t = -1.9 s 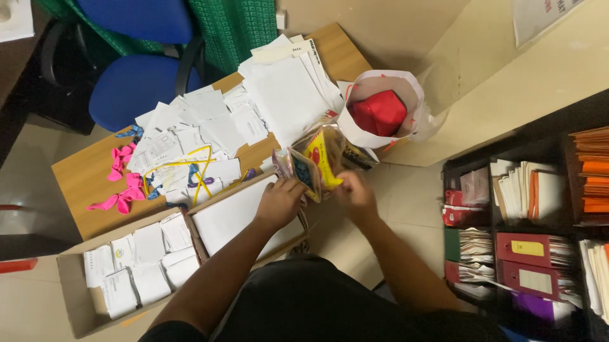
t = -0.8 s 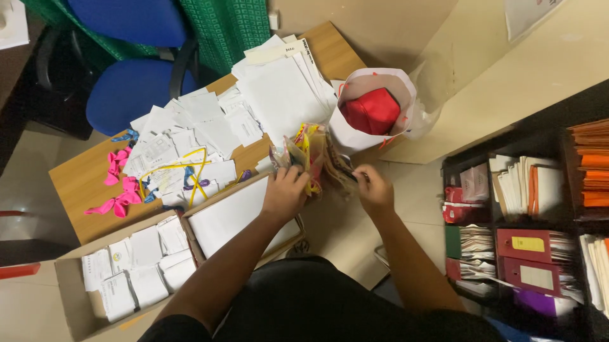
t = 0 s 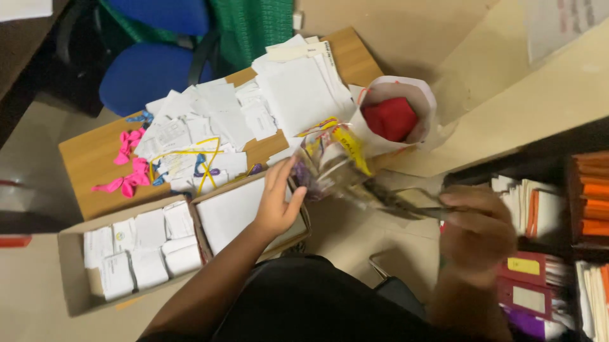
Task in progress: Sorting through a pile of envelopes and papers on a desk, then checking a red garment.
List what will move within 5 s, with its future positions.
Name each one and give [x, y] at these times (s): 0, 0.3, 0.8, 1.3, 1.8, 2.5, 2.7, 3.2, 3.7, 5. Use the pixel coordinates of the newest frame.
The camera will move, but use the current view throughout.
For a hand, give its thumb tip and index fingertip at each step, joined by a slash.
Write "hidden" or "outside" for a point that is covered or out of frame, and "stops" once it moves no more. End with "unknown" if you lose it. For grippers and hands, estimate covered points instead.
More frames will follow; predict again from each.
gold foil balloon pouch: [385, 198] [263, 222] [213, 197] [213, 198] [204, 205] [205, 221] [205, 218] [190, 193] [148, 183] [193, 181]
long yellow balloon: [210, 163] [210, 163] [210, 163] [210, 163] [210, 163] [210, 163] [201, 167] [202, 173] [194, 174] [236, 156]
left hand: [303, 190]/[296, 161] [232, 220]/[230, 216] [172, 220]/[173, 212] [187, 213]/[190, 210] [176, 223]/[176, 215] [175, 241]/[178, 225] [173, 238]/[175, 222] [157, 182]/[174, 177] [162, 181]/[162, 157] [198, 169]/[201, 166]
right hand: [449, 204]/[449, 212] [295, 202]/[301, 197] [252, 185]/[254, 182] [241, 197]/[243, 189] [243, 167]/[241, 164] [212, 166]/[209, 166] [191, 169]/[185, 167] [186, 156]/[181, 144] [179, 172]/[175, 165] [222, 143]/[215, 146]

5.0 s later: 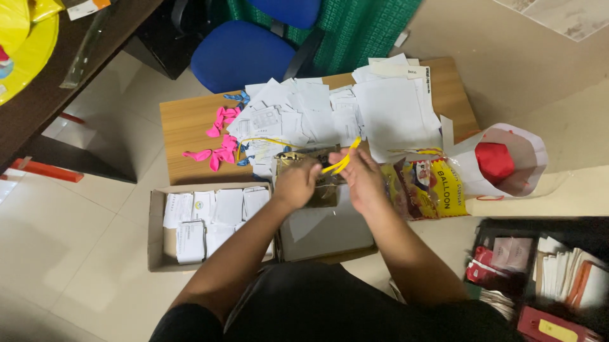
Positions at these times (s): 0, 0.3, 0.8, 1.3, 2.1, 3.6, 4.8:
gold foil balloon pouch: [310, 179] [316, 184] [315, 206] [307, 201] [299, 192] [322, 199] [320, 191]
long yellow balloon: [343, 161] [363, 159] [303, 202] hidden hidden hidden hidden
long yellow balloon: [290, 168] [290, 168] [290, 168] [290, 168] [281, 163] [332, 147] [334, 145]
left hand: [317, 168]/[317, 164] [307, 170]/[307, 163] [304, 226]/[315, 215] [295, 231]/[304, 220] [288, 216]/[293, 206] [332, 154]/[334, 147] [331, 167]/[332, 169]
right hand: [353, 151]/[344, 152] [372, 145]/[363, 149] [307, 202]/[311, 203] [292, 161]/[290, 161] [283, 156]/[282, 154] [333, 163]/[331, 144] [323, 158]/[318, 155]

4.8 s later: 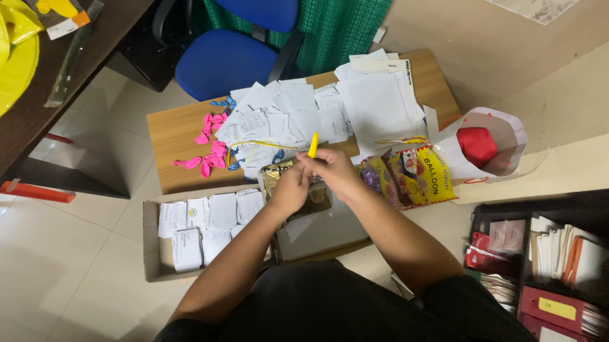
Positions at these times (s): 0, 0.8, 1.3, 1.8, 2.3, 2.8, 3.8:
gold foil balloon pouch: [303, 193] [309, 212] [296, 221] [291, 213] [286, 200] [288, 198] [312, 204]
long yellow balloon: [313, 146] [281, 189] hidden hidden hidden hidden hidden
long yellow balloon: hidden [276, 174] [276, 174] [276, 174] [276, 174] [274, 156] [325, 158]
left hand: [311, 169]/[313, 170] [290, 216]/[299, 209] [282, 225]/[289, 218] [278, 222]/[284, 215] [278, 222]/[277, 218] [278, 212]/[277, 209] [329, 162]/[328, 169]
right hand: [303, 160]/[297, 157] [290, 196]/[292, 195] [308, 221]/[313, 216] [303, 212]/[303, 211] [280, 176]/[282, 169] [276, 165]/[280, 161] [333, 160]/[321, 150]

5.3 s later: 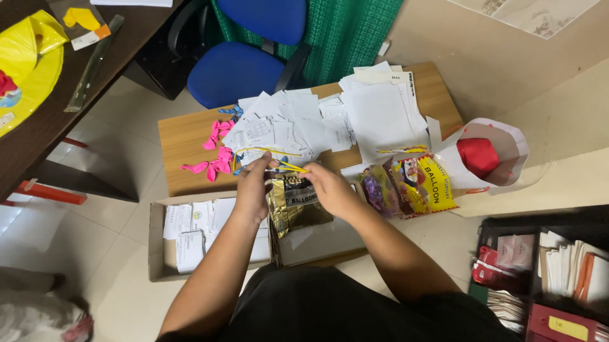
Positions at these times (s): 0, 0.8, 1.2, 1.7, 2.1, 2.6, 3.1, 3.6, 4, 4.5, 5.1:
gold foil balloon pouch: [298, 201] [311, 204] [298, 210] [288, 217] [284, 205] [269, 192] [271, 196] [281, 195] [301, 200] [309, 201] [308, 204]
long yellow balloon: [293, 168] [355, 129] [283, 207] hidden hidden hidden hidden hidden hidden hidden hidden
long yellow balloon: [259, 149] [259, 149] [259, 149] [259, 149] [259, 149] [254, 152] [249, 151] [294, 153] [316, 169] [317, 171] [312, 177]
left hand: [268, 155]/[274, 165] [292, 215]/[302, 208] [290, 227]/[301, 218] [280, 237]/[291, 228] [270, 223]/[278, 212] [263, 207]/[270, 196] [253, 203]/[259, 195] [283, 154]/[274, 134] [306, 162]/[315, 166] [313, 172]/[314, 166] [307, 179]/[306, 179]
right hand: [310, 175]/[305, 171] [355, 139]/[347, 149] [298, 205]/[298, 208] [304, 232]/[303, 228] [277, 196]/[282, 198] [271, 154]/[273, 150] [260, 147]/[262, 143] [284, 134]/[282, 130] [326, 142]/[327, 130] [321, 165]/[319, 156] [315, 177]/[308, 159]

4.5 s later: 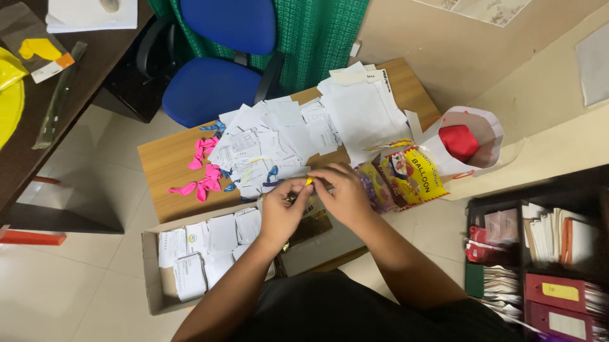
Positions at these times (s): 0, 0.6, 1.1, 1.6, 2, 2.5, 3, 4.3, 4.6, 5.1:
gold foil balloon pouch: [308, 219] [308, 221] [306, 220] [303, 220] [301, 218] [301, 215] [302, 227] [355, 222] [428, 231] [490, 230]
long yellow balloon: [309, 181] [306, 189] [301, 192] [298, 184] [313, 179] [306, 164] hidden hidden hidden hidden
left hand: [309, 188]/[309, 182] [304, 196]/[302, 196] [300, 198]/[293, 189] [301, 203]/[305, 212] [308, 204]/[305, 204] [282, 223]/[290, 215] [289, 237]/[293, 231] [324, 204]/[330, 200] [398, 211]/[403, 207] [468, 201]/[471, 184]
right hand: [316, 181]/[313, 172] [312, 194]/[303, 177] [307, 194]/[305, 192] [317, 183]/[308, 174] [319, 172]/[311, 176] [308, 159]/[310, 164] [297, 222]/[299, 222] [371, 236]/[374, 229] [444, 246]/[448, 237] [519, 259]/[521, 250]

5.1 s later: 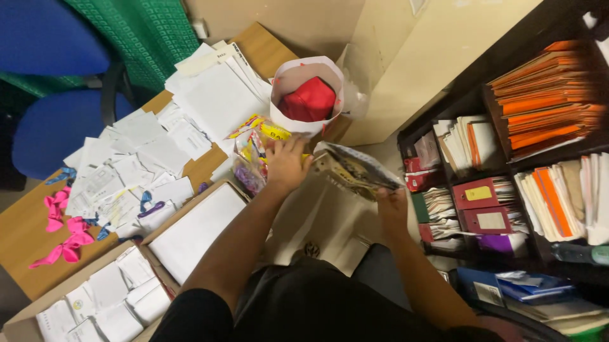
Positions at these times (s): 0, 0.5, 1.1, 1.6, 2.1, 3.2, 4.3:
gold foil balloon pouch: [356, 171] [325, 161] [292, 144] [296, 146] hidden hidden hidden
bunch of yellow and clear balloon packets: [266, 150] [255, 162] [259, 151] [263, 150] [278, 156] stops
left hand: [310, 156]/[305, 138] [281, 180]/[276, 174] [284, 161]/[276, 154] [268, 188]/[257, 167] [208, 255]/[194, 243] outside outside
right hand: [379, 190]/[381, 181] [345, 176]/[347, 165] [298, 156]/[300, 150] [315, 166]/[321, 162] [258, 222]/[259, 216] [71, 283]/[61, 266] [9, 294]/[4, 281]

